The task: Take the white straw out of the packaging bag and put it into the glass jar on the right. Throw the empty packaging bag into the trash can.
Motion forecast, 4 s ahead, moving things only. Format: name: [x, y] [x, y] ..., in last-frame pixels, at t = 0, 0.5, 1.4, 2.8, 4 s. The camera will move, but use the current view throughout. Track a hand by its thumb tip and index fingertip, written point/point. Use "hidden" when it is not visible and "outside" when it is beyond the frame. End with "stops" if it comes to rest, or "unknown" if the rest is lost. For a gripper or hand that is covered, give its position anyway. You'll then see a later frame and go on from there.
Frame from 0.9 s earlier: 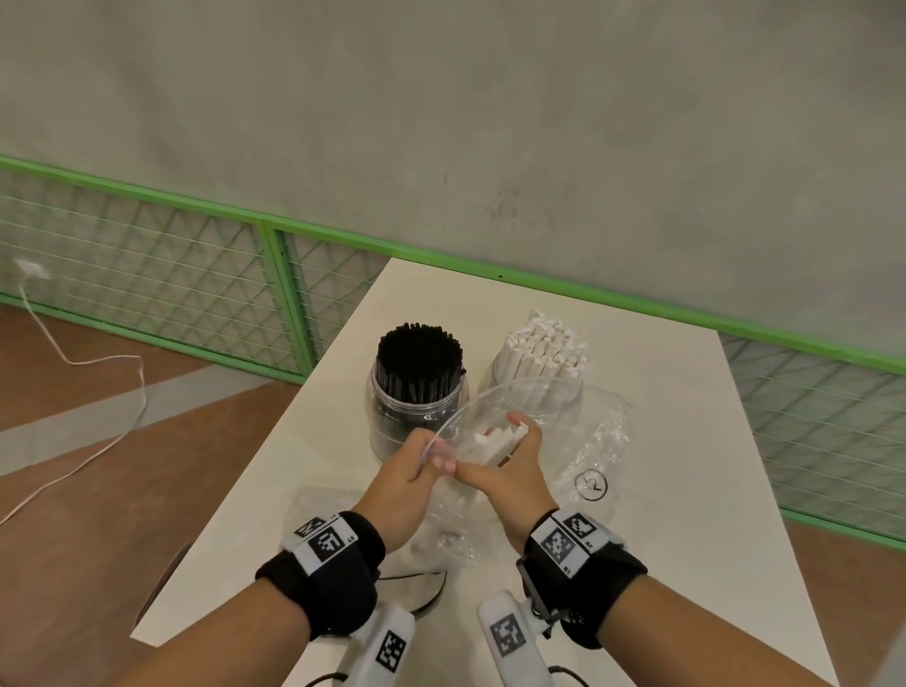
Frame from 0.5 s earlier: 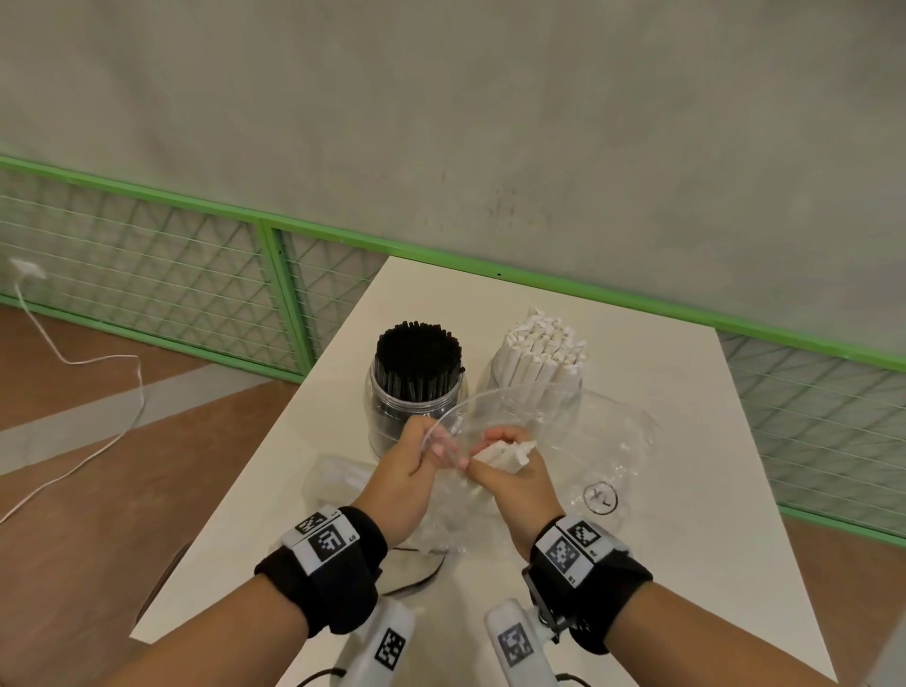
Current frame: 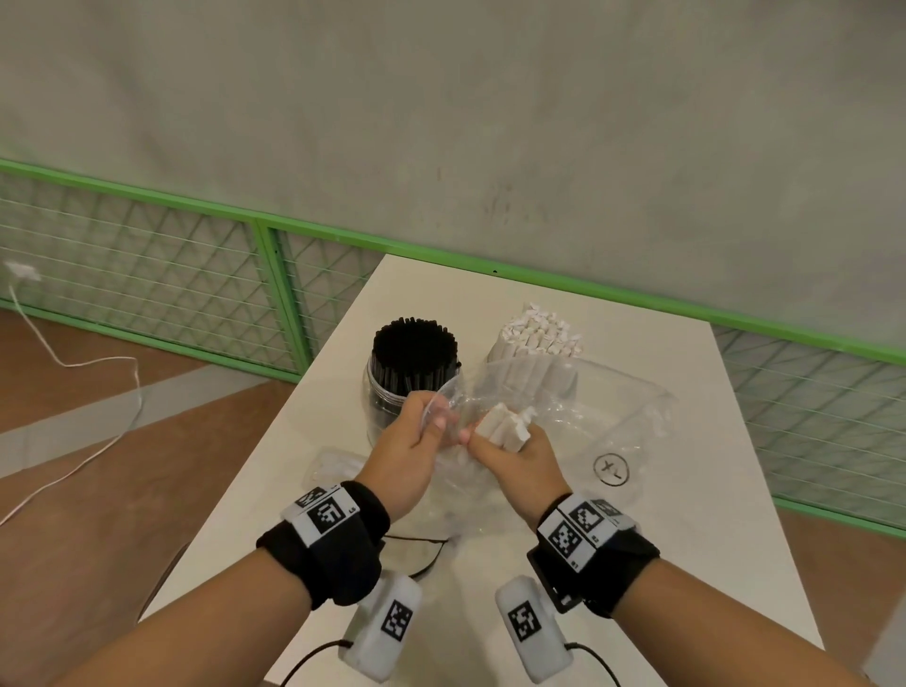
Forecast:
bundle of white wrapped straws: [501, 429] [493, 428] [601, 295] hidden hidden
clear plastic packaging bag marked XL: [555, 436] [561, 438] [560, 502] [540, 505] [524, 387]
left hand: [442, 411]/[453, 405] [449, 423]/[464, 408] [507, 477]/[525, 415] [504, 428]/[520, 410] [530, 380]/[543, 361]
right hand: [460, 433]/[461, 431] [459, 440]/[464, 432] [624, 229]/[630, 235] [511, 409]/[513, 323] [494, 457]/[496, 381]

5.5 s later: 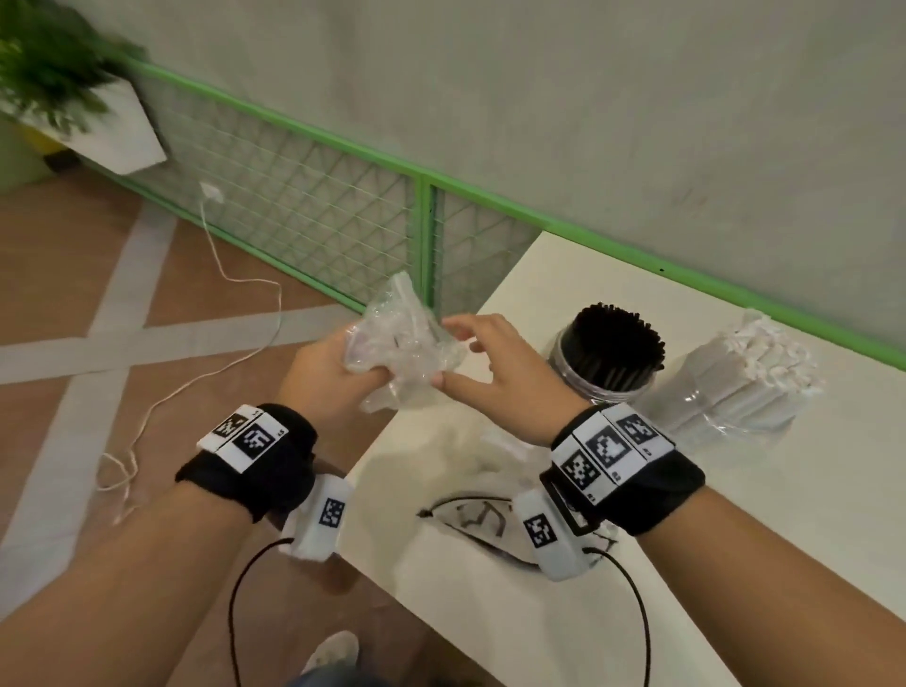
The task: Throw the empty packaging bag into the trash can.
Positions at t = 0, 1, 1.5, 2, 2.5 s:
translucent bag with black zipper: [503, 507] [503, 507] [503, 507] [503, 507] [537, 505]

